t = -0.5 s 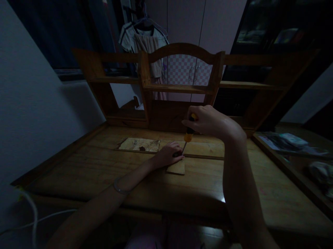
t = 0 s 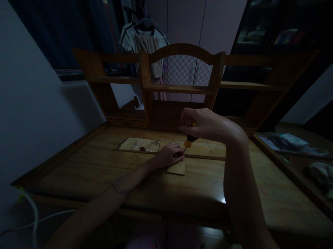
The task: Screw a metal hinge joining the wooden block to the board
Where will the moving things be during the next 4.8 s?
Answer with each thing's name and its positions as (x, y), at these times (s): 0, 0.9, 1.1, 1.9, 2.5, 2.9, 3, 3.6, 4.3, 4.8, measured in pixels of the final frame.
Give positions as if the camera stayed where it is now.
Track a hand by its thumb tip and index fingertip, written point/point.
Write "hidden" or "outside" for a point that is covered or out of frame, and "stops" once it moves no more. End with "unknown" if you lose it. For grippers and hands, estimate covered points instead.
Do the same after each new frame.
yellow and black screwdriver: (189, 141) (195, 141) (193, 140) (183, 131) (182, 129) (184, 129) (183, 129) (185, 129) stops
left hand: (185, 157)/(182, 157) (185, 156)/(183, 157) (185, 156)/(182, 157) (185, 158)/(182, 156) (184, 159)/(182, 155) (183, 161)/(181, 155) (183, 161)/(181, 155) (183, 160)/(181, 155) (183, 160)/(181, 155) (182, 160)/(178, 151)
right hand: (182, 127)/(185, 124) (191, 128)/(199, 122) (197, 131)/(197, 122) (183, 126)/(179, 118) (179, 124)/(174, 117) (181, 123)/(181, 116) (181, 124)/(178, 115) (183, 121)/(183, 116) stops

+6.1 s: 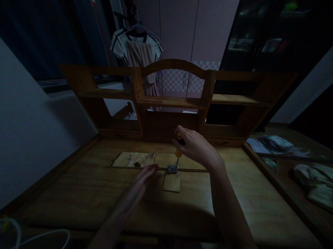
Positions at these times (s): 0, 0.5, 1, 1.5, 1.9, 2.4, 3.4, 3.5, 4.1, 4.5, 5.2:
left hand: (154, 170)/(157, 167) (156, 184)/(162, 185) (170, 189)/(166, 178) (170, 185)/(167, 174) (171, 184)/(168, 168) (172, 181)/(171, 169) (173, 180)/(169, 166) (172, 180)/(169, 167) (171, 181)/(170, 169) stops

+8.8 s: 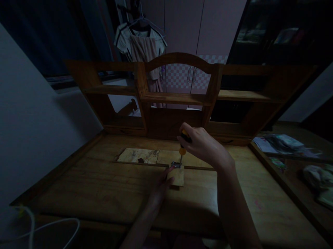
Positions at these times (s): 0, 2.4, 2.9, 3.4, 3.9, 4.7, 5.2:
yellow and black screwdriver: (183, 149) (269, 213) (227, 197) (218, 193) (217, 192) (233, 198) (233, 198)
small wooden block: (176, 176) (177, 176) (178, 164) (176, 154) (176, 176) (177, 156) (178, 170)
left hand: (174, 177)/(174, 168) (168, 178)/(180, 165) (176, 166)/(180, 163) (178, 156)/(174, 150) (166, 177)/(177, 176) (177, 156)/(172, 154) (170, 172)/(173, 169)
right hand: (181, 138)/(182, 137) (291, 201)/(289, 193) (243, 186)/(240, 182) (231, 183)/(232, 175) (233, 182)/(238, 174) unknown

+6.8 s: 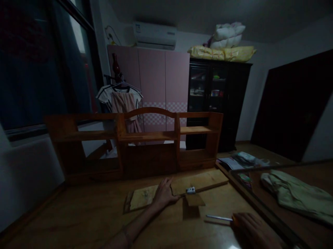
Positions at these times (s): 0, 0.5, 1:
yellow and black screwdriver: (234, 221) (228, 208) (229, 210)
small wooden block: (194, 199) (197, 196) (211, 196)
long stained wooden board: (178, 188) (182, 181) (194, 181)
small metal hinge: (190, 190) (193, 185) (207, 184)
left hand: (180, 197)/(174, 177) (183, 190)/(177, 172) (198, 190)/(190, 172)
right hand: (243, 236)/(233, 221) (231, 215)/(226, 207) (233, 217)/(227, 209)

